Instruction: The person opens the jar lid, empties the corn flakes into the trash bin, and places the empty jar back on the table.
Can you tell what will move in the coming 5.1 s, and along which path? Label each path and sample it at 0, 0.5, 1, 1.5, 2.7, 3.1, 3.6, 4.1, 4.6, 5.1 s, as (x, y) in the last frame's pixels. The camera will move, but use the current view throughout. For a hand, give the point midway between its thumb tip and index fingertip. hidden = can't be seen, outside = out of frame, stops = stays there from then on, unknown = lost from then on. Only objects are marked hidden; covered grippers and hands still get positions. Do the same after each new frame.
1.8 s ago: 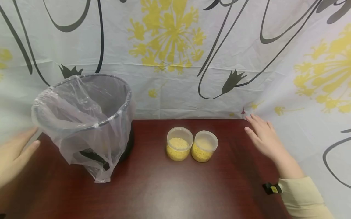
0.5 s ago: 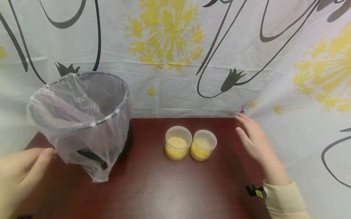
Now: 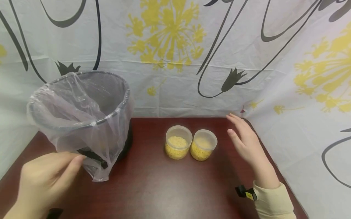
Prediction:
left hand: (83, 160) (112, 156) (133, 150) (154, 143) (168, 141) (167, 143) (165, 145) (165, 145) stops
right hand: (231, 123) (220, 123) (207, 125) (198, 125) (182, 132) (178, 135) (178, 136) (178, 138) stops

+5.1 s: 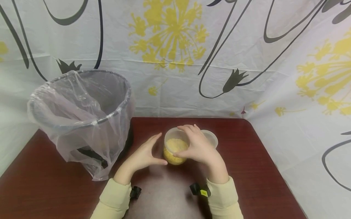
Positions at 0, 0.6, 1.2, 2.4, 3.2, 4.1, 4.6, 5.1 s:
clear plastic jar of corn flakes: (177, 148) (174, 152) (175, 156) (174, 170) (170, 178) (169, 181) stops
translucent round jar lid: (178, 141) (175, 145) (176, 149) (175, 164) (171, 173) (170, 179) stops
left hand: (167, 147) (174, 150) (176, 155) (176, 169) (172, 177) (170, 181) stops
right hand: (179, 141) (176, 146) (177, 151) (175, 167) (173, 177) (172, 182) stops

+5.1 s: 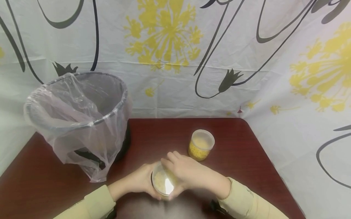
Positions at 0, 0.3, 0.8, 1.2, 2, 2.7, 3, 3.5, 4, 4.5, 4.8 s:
right hand: (169, 181) (169, 181) (173, 183) (167, 184) (162, 187) (166, 192) (159, 186) (164, 183) (164, 183) (164, 186) (166, 187)

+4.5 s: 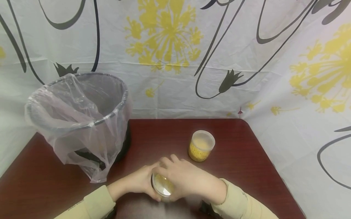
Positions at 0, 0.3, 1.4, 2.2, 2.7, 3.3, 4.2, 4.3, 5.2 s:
translucent round jar lid: (167, 179) (167, 180) (167, 179) (167, 179) (167, 179) (172, 171) (196, 147) (198, 146) (222, 141)
right hand: (164, 187) (166, 187) (165, 184) (164, 185) (166, 184) (171, 175) (194, 148) (196, 147) (220, 140)

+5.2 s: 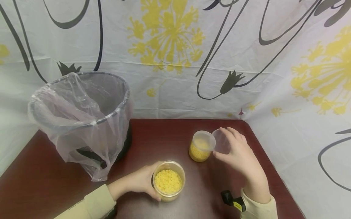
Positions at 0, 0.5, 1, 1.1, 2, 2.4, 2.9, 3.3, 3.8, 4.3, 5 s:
clear plastic jar of corn flakes: (168, 181) (169, 181) (168, 181) (168, 181) (163, 177) (156, 173) (148, 172) (146, 171) (141, 170) (132, 169) (120, 166)
translucent round jar lid: (223, 142) (229, 142) (233, 145) (233, 146) (229, 156) (228, 157) (227, 157) stops
left hand: (169, 182) (169, 182) (169, 182) (169, 182) (162, 175) (156, 172) (150, 172) (147, 171) (142, 171) (132, 169) (122, 168)
right hand: (221, 141) (228, 141) (232, 143) (232, 143) (227, 152) (226, 153) (225, 154) (224, 154) (224, 154) (224, 154) (228, 142)

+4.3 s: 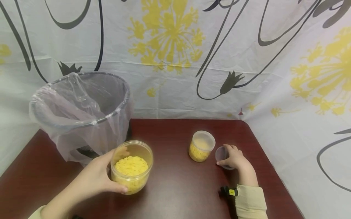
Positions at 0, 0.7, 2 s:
clear plastic jar of corn flakes: (132, 168) (120, 165) (98, 158)
left hand: (132, 168) (122, 167) (98, 160)
right hand: (223, 154) (228, 142) (207, 113)

